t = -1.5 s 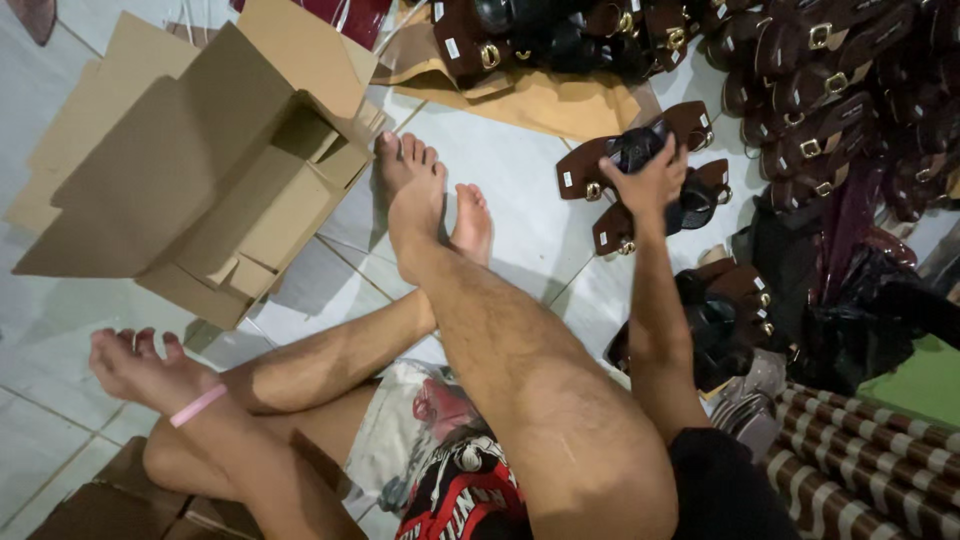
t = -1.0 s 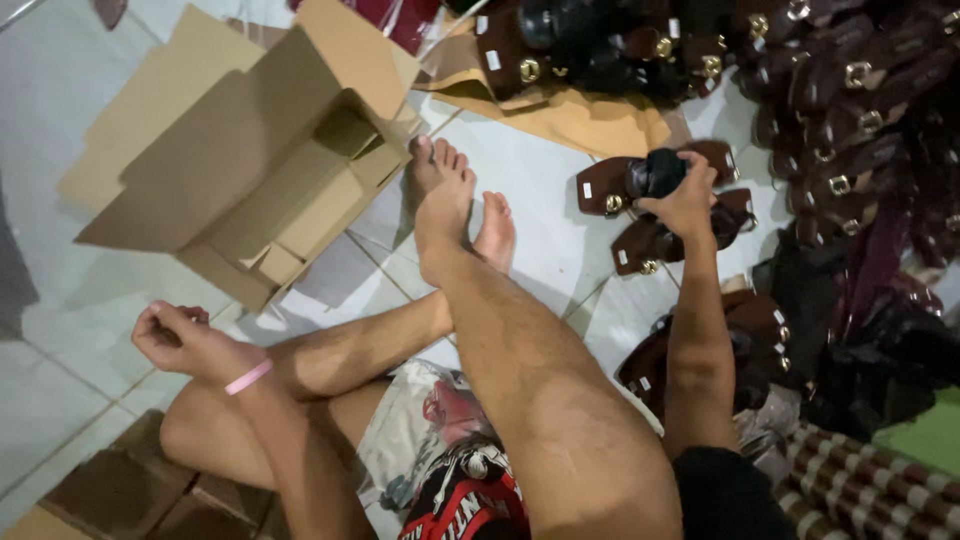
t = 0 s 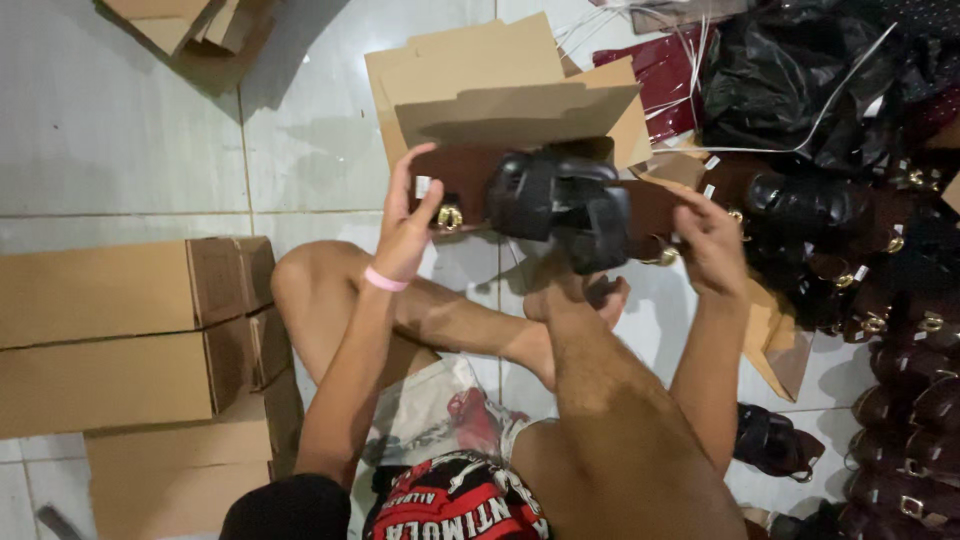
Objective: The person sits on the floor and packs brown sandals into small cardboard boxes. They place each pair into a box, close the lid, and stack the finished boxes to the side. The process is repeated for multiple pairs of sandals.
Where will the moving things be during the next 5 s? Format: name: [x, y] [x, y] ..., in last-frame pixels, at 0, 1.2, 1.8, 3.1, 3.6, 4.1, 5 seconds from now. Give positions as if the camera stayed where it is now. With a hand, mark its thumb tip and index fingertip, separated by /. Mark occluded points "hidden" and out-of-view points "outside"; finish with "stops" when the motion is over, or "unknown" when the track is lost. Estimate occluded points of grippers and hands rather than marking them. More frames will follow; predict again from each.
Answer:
pair of brown sandals: [552, 202] [541, 189] [548, 172] [523, 162] [522, 163] [511, 153] [441, 159]
cardboard shoe box: [510, 132] [510, 132] [510, 132] [519, 144] [521, 146] [518, 134] [507, 152]
left hand: [441, 183]/[430, 147] [483, 202]/[504, 175] [468, 199]/[477, 168] [429, 182]/[424, 113] [438, 183]/[437, 114] [457, 188]/[432, 119] [428, 174]/[384, 100]
right hand: [681, 213]/[677, 193] [653, 196]/[658, 184] [625, 182]/[619, 182] [612, 203]/[631, 139] [596, 202]/[603, 134] [562, 176]/[582, 142] [447, 143]/[430, 99]

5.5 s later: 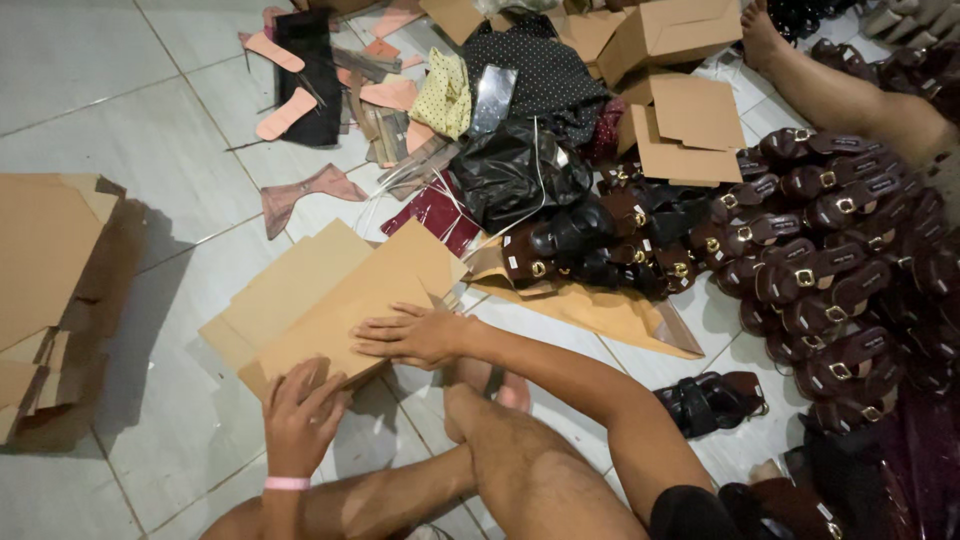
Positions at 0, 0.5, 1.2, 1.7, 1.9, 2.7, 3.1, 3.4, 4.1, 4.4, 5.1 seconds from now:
cardboard shoe box: [360, 312] [360, 311] [359, 313] [176, 482] outside outside stops
cardboard shoe box: [282, 288] [282, 288] [282, 288] [282, 288] [282, 288] [282, 288] [365, 297] [355, 304] [355, 311] [346, 339] [358, 357]
left hand: [338, 397]/[333, 375] [348, 397]/[345, 379] [344, 389]/[341, 377] [255, 497]/outside outside [329, 451]/[308, 437] [399, 353]/[414, 331] [378, 373]/[391, 358] [456, 405]/[424, 366] [449, 392]/[438, 357] [449, 385]/[440, 356]
right hand: [395, 363]/[357, 350] [415, 367]/[371, 352] [407, 355]/[373, 326] [384, 408]/[340, 358] [385, 409]/[355, 397] [396, 404]/[383, 398] [402, 404]/[395, 396] [420, 408]/[412, 403] [443, 331]/[430, 329] [440, 326]/[424, 314] [433, 323]/[408, 298]

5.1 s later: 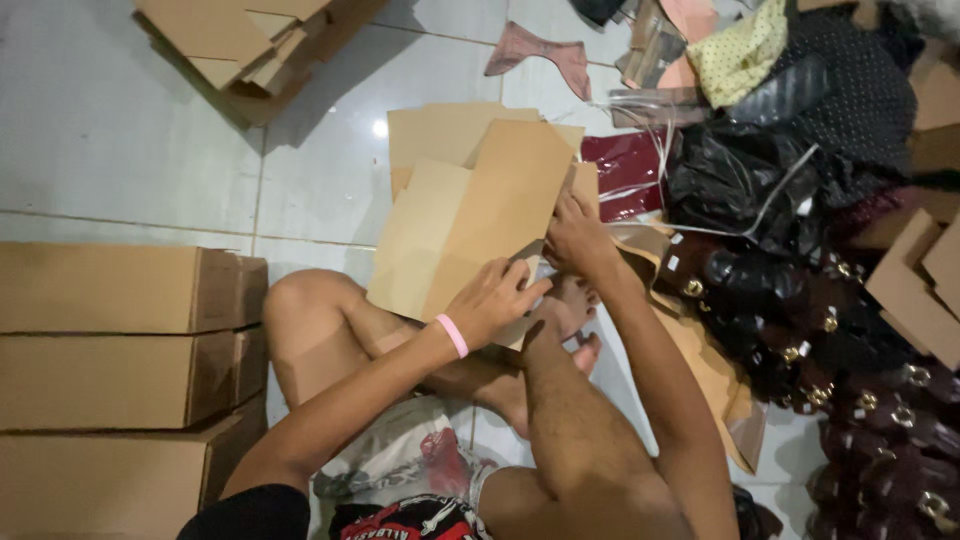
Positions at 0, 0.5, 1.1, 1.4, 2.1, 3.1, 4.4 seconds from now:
pair of brown sandals: [753, 515] [753, 515] [753, 515] [753, 515] [753, 515] [753, 515] [618, 290]
cardboard shoe box: [480, 228] [476, 223] [495, 214] [503, 212] [499, 206] [480, 176] [516, 195]
left hand: [532, 310]/[547, 282] [537, 311]/[547, 284] [442, 200]/[397, 165] [455, 236]/[453, 187] [436, 231]/[449, 226] [375, 121]/[392, 120] [541, 289]/[531, 231]
right hand: [546, 248]/[545, 212] [548, 231]/[532, 200] [537, 252]/[561, 248] [529, 231]/[552, 213] [526, 253]/[534, 236] [526, 239]/[561, 216] [648, 317]/[670, 332]

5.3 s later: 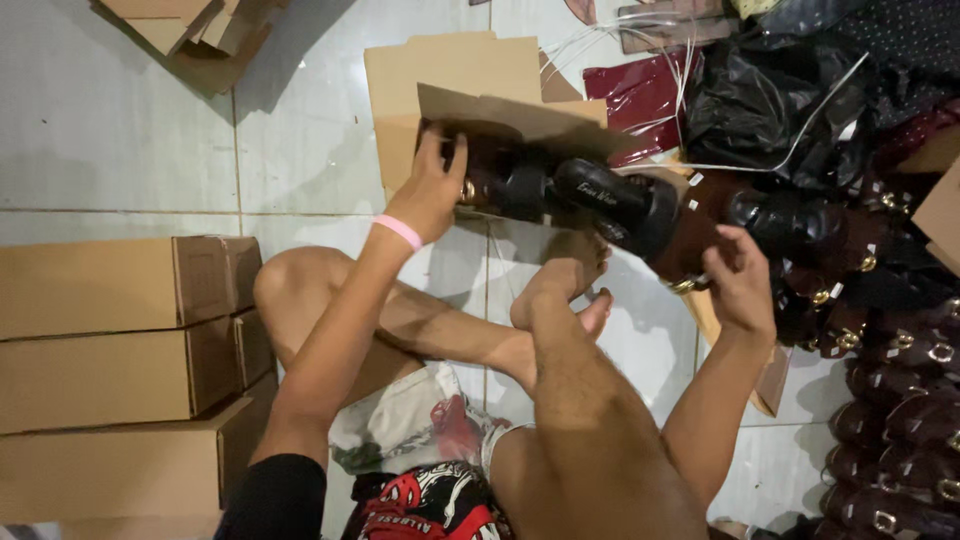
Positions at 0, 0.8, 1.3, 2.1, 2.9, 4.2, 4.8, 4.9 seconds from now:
pair of brown sandals: [578, 198] [513, 178] [516, 181] [484, 166] [502, 164] hidden hidden hidden
cardboard shoe box: [510, 132] [517, 149] [526, 151] [488, 141] [508, 147] [516, 157] stops
left hand: [460, 183]/[453, 125] [443, 184]/[461, 168] [455, 167]/[483, 144] [399, 182]/[395, 121] [455, 187]/[436, 113] [482, 212]/[486, 196] [464, 195]/[474, 174] [458, 182]/[449, 160]
right hand: [708, 248]/[715, 227] [562, 223]/[555, 198] [565, 216]/[559, 206] [547, 223]/[562, 169] [541, 168]/[579, 130] [546, 228]/[526, 192] [562, 213]/[550, 188] [564, 215]/[575, 176]

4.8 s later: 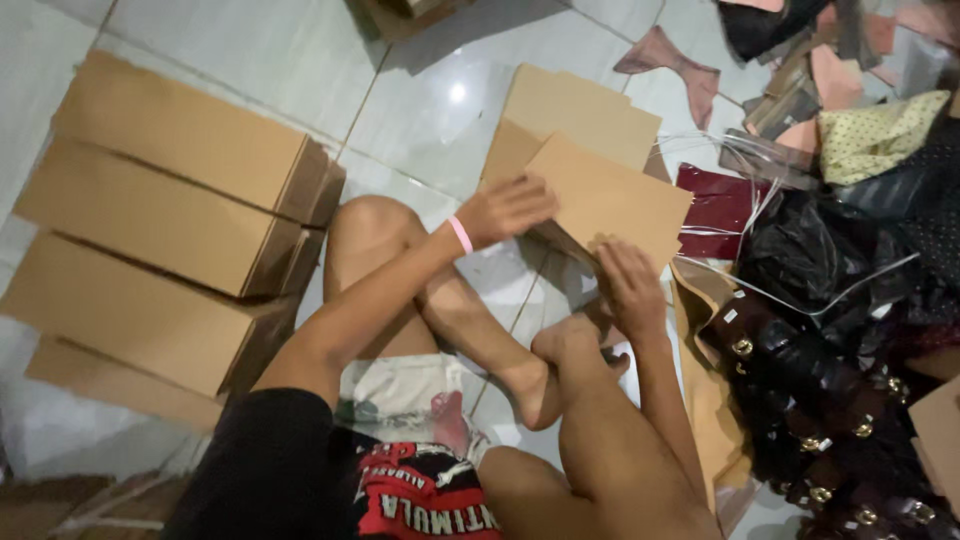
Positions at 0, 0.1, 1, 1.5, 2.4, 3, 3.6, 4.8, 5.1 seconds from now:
cardboard shoe box: [607, 204] [602, 208] [606, 211] [610, 208] [609, 218] [596, 191] [39, 377] [181, 348] [89, 389]
left hand: [531, 221]/[549, 206] [531, 207]/[533, 185] [543, 240]/[565, 225] [554, 232]/[565, 204] [546, 241]/[564, 232] [539, 236]/[524, 210] [144, 341]/[74, 347] [193, 361]/[170, 346] [89, 327]/[35, 332]
right hand: [606, 275]/[607, 248] [606, 277]/[634, 247] [611, 271]/[603, 251] [628, 272]/[633, 250] [617, 279]/[610, 258] [611, 236]/[651, 169] [486, 213]/[458, 181] [686, 305]/[680, 294] [716, 369]/[707, 360]

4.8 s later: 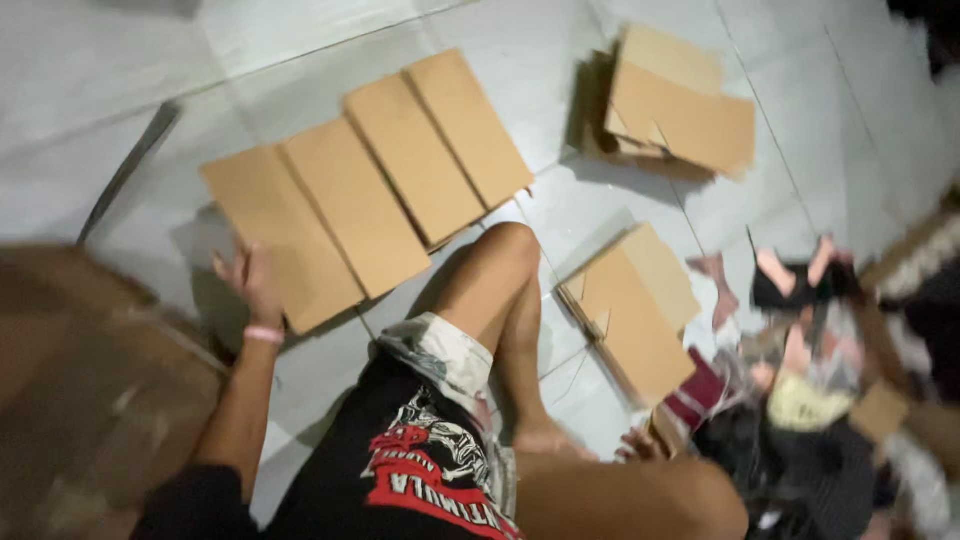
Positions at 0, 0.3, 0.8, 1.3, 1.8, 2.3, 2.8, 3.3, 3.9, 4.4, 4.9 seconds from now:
cardboard shoe box: [633, 315] [633, 315] [629, 307] [590, 328] [615, 348] [585, 342] [596, 350] [586, 348] [579, 346] [577, 319] [568, 314]
left hand: [259, 249]/[244, 225] [270, 182]/[239, 160] [588, 283]/[584, 240] [531, 317]/[546, 285] [547, 336]/[561, 332] [565, 296]/[567, 265] [555, 327]/[565, 317] [553, 322]/[567, 318] [562, 319]/[569, 294] [590, 257]/[583, 247] [501, 249]/[503, 245]
right hand: [642, 446]/[639, 436] [637, 509]/[630, 499] [652, 386]/[660, 383] [610, 390]/[608, 388] [566, 401]/[582, 390] [587, 367]/[594, 378] [620, 383]/[625, 378] [594, 388]/[601, 379] [604, 374]/[633, 376] [563, 386]/[589, 375] [686, 503]/[652, 479]

